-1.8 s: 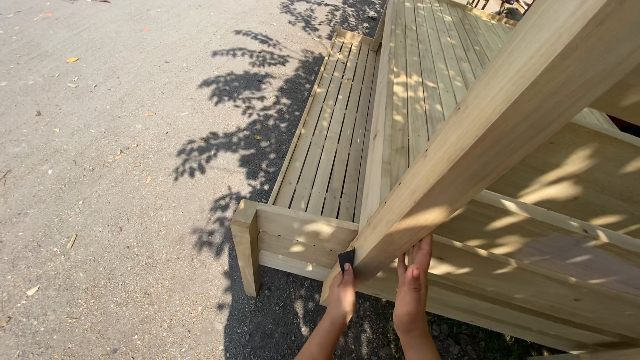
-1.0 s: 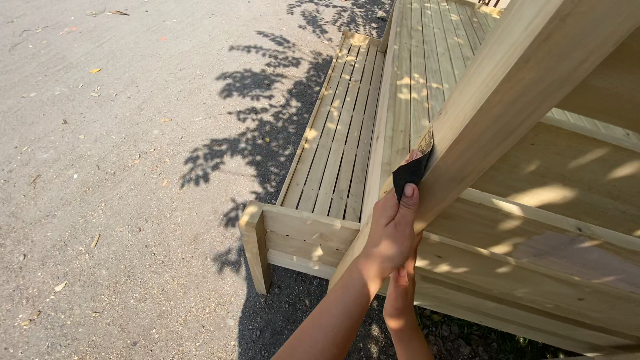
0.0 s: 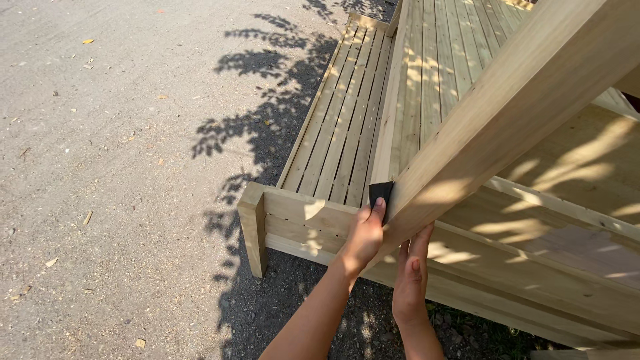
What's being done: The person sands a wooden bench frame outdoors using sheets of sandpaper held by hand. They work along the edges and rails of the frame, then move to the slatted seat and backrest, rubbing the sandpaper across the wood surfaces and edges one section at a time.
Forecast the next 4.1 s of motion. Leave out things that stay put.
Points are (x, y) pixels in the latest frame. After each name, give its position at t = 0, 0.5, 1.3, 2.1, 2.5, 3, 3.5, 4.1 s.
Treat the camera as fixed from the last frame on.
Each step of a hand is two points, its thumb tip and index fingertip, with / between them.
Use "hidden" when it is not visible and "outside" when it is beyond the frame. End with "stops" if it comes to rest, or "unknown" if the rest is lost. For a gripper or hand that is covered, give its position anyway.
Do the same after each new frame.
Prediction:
black sandpaper sheet with tan backing: (380, 195) (369, 207) (376, 213) (351, 247) (359, 238) (367, 223) (380, 224) (362, 239)
left hand: (380, 201)/(392, 218) (371, 209)/(383, 214) (375, 231)/(379, 216) (354, 248)/(360, 255) (358, 247)/(363, 259) (364, 231)/(373, 241) (381, 247)/(383, 230) (358, 254)/(367, 263)
right hand: (418, 257)/(433, 213) (412, 264)/(434, 213) (420, 263)/(437, 214) (419, 269)/(443, 220) (406, 268)/(440, 220) (405, 269)/(439, 223) (401, 263)/(433, 218) (375, 293)/(389, 273)

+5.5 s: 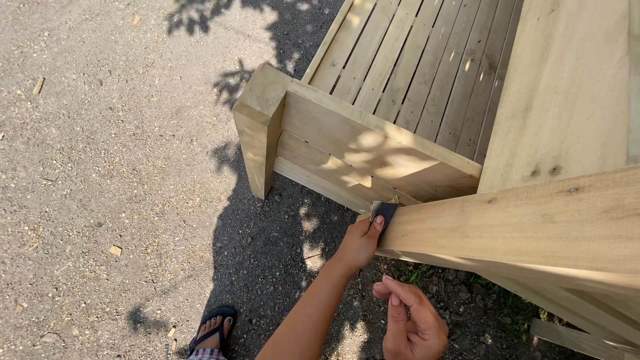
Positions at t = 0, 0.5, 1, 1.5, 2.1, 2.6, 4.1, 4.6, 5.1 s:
black sandpaper sheet with tan backing: (381, 213) (372, 216) (363, 221) (358, 221) (367, 222) (374, 216) (383, 216) (375, 207) (371, 202)
left hand: (387, 214)/(387, 224) (378, 217)/(380, 209) (368, 224)/(370, 229) (364, 218)/(364, 230) (369, 225)/(375, 237) (375, 226)/(377, 218) (383, 229)/(385, 243) (378, 211)/(382, 216) (371, 205)/(373, 208)
right hand: (396, 290)/(388, 276) (410, 295)/(403, 282) (401, 275)/(405, 258) (388, 248)/(446, 243) (402, 278)/(381, 233) (416, 242)/(407, 207) (421, 231)/(414, 203) (418, 229)/(412, 201) (414, 227)/(410, 202)

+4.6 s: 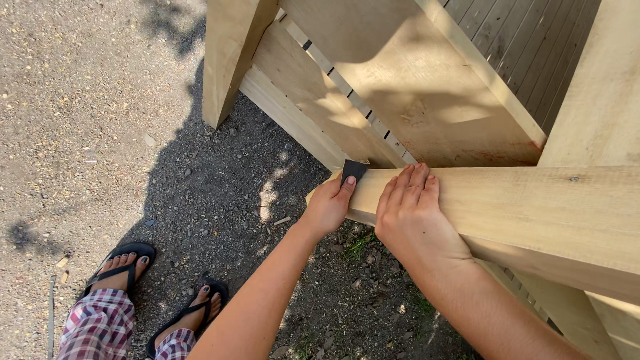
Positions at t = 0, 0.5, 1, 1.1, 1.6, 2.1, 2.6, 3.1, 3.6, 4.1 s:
black sandpaper sheet with tan backing: (351, 172) (346, 165) (323, 187) (338, 187) (325, 180) (330, 178) (350, 201) (357, 202) (377, 179) (340, 193)
left hand: (354, 177)/(354, 183) (346, 169)/(345, 172) (328, 185)/(326, 189) (341, 193)/(336, 179) (326, 185)/(325, 189) (331, 180)/(328, 183) (356, 220)/(356, 195) (365, 219)/(367, 197) (382, 184)/(383, 168) (346, 199)/(336, 185)
right hand: (399, 206)/(402, 174) (395, 202)/(399, 175) (398, 201)/(401, 175) (397, 202)/(397, 174) (397, 208)/(398, 176) (395, 205)/(394, 176) (397, 206)/(402, 178) (395, 203)/(399, 176) (399, 228)/(389, 180) outside/(630, 212)

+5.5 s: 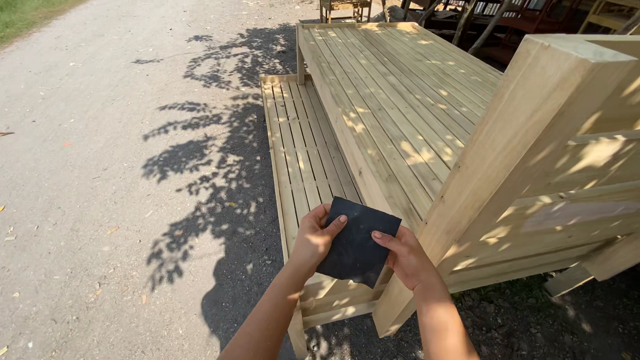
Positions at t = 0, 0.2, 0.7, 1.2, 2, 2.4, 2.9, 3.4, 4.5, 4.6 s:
black sandpaper sheet with tan backing: (357, 241) (338, 229) (342, 203) (378, 225) (415, 298) (386, 306) (379, 303) (382, 318) (386, 354) outside
left hand: (345, 216)/(346, 216) (334, 197)/(335, 196) (343, 187)/(345, 186) (371, 217)/(386, 214) (386, 202)/(399, 203) (396, 227)/(412, 232) (392, 222)/(402, 229) (400, 238)/(421, 240) stops
right hand: (375, 233)/(369, 227) (365, 223)/(352, 211) (363, 190)/(364, 182) (384, 221)/(397, 217) (399, 283)/(426, 295) (364, 303)/(395, 294) (360, 298)/(384, 296) (364, 305)/(389, 314) (370, 344)/outside (374, 353)/outside

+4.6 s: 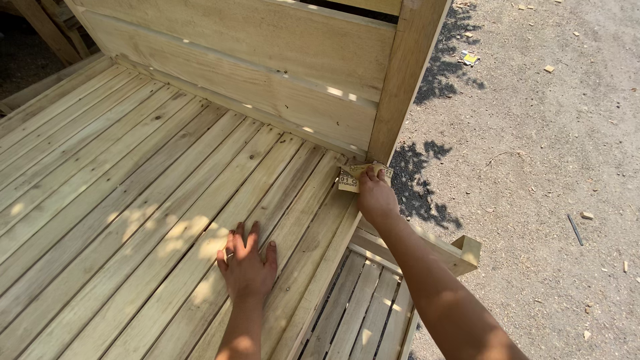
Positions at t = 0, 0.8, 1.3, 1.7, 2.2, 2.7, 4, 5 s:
black sandpaper sheet with tan backing: (364, 177) (366, 180) (360, 199) (360, 202) (361, 187) (363, 177) (332, 198) (309, 218)
left hand: (271, 245)/(256, 224) (277, 243)/(255, 226) (276, 244)/(255, 227) (277, 244)/(255, 228) (275, 241)/(254, 226) (276, 239)/(254, 224) (218, 334)/(191, 326) (192, 329)/(154, 335)
right hand: (368, 197)/(365, 179) (357, 205)/(364, 183) (359, 208)/(365, 183) (361, 210)/(367, 184) (357, 203)/(362, 180) (359, 190)/(363, 174) (338, 219)/(322, 190) (319, 227)/(300, 215)

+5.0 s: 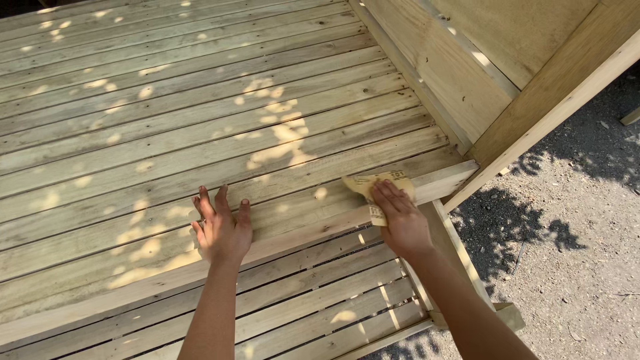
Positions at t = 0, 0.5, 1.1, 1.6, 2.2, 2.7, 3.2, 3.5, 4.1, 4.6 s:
black sandpaper sheet with tan backing: (381, 194) (328, 210) (415, 177) (415, 174) (421, 174) (409, 181) (411, 190) (416, 191) (370, 202) (252, 245)
left hand: (242, 203)/(220, 187) (240, 202)/(221, 186) (251, 200)/(233, 182) (373, 178)/(359, 155) (371, 180)/(355, 157) (371, 182)/(357, 159) (372, 183)/(357, 160) (371, 186)/(357, 161) (353, 177)/(346, 146) (207, 203)/(210, 184)
right hand: (383, 208)/(375, 186) (343, 234)/(328, 207) (411, 191)/(404, 168) (410, 196)/(412, 174) (413, 197)/(414, 177) (409, 197)/(413, 172) (448, 202)/(436, 171) (447, 203)/(432, 176) (406, 217)/(393, 191) (284, 253)/(269, 236)

